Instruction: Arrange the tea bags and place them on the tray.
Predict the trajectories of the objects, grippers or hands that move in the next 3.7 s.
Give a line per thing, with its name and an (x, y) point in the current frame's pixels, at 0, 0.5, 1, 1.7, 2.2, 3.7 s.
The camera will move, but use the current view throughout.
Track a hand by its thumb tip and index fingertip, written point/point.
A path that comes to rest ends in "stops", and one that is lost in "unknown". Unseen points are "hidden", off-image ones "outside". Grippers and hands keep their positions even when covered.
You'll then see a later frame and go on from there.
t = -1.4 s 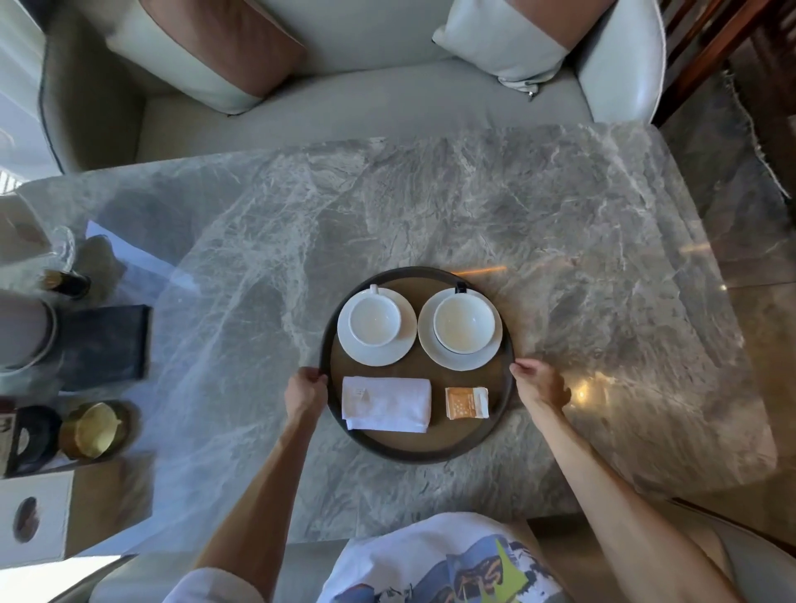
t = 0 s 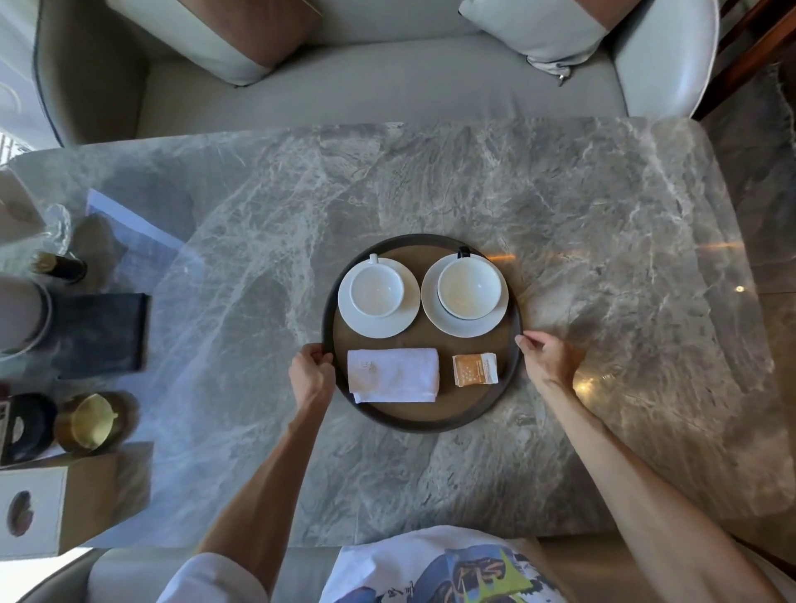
left hand: (325, 361)/(324, 351) (352, 392)/(354, 363) (387, 432)/(388, 390) (388, 414)/(371, 384) (388, 322)/(350, 286) (350, 357)/(335, 337)
right hand: (520, 337)/(522, 336) (502, 371)/(508, 349) (425, 434)/(428, 392) (476, 413)/(483, 390) (449, 324)/(506, 272) (503, 343)/(518, 318)

